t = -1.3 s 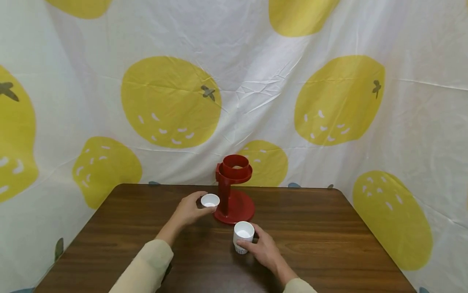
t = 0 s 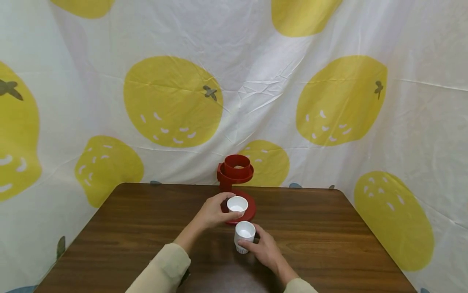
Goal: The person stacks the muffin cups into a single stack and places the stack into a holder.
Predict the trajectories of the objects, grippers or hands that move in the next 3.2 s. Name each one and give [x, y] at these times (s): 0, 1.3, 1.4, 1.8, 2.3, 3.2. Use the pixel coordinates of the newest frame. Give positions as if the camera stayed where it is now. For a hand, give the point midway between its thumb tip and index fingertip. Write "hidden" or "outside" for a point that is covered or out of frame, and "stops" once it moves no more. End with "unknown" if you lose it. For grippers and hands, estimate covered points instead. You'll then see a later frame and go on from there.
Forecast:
white muffin cup: [237, 206] [246, 225] [246, 226] [246, 229] stops
left hand: [241, 202] [251, 220] [251, 222] [249, 225] [248, 225] [200, 212]
right hand: [244, 228] [244, 228] [244, 229] [244, 229] [245, 230] [279, 220]

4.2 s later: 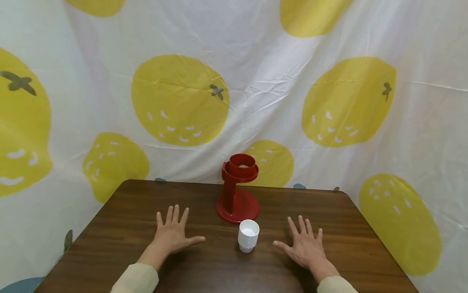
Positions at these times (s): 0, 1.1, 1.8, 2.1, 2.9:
white muffin cup: [249, 229] [248, 220] [248, 169] [249, 152] [245, 138]
stack of white muffin cups: [248, 238] [247, 229] [246, 178] [247, 162] [244, 148]
left hand: [201, 218] [246, 220] [245, 174] [247, 159] [243, 146]
right hand: [281, 224] [250, 220] [249, 175] [251, 159] [246, 146]

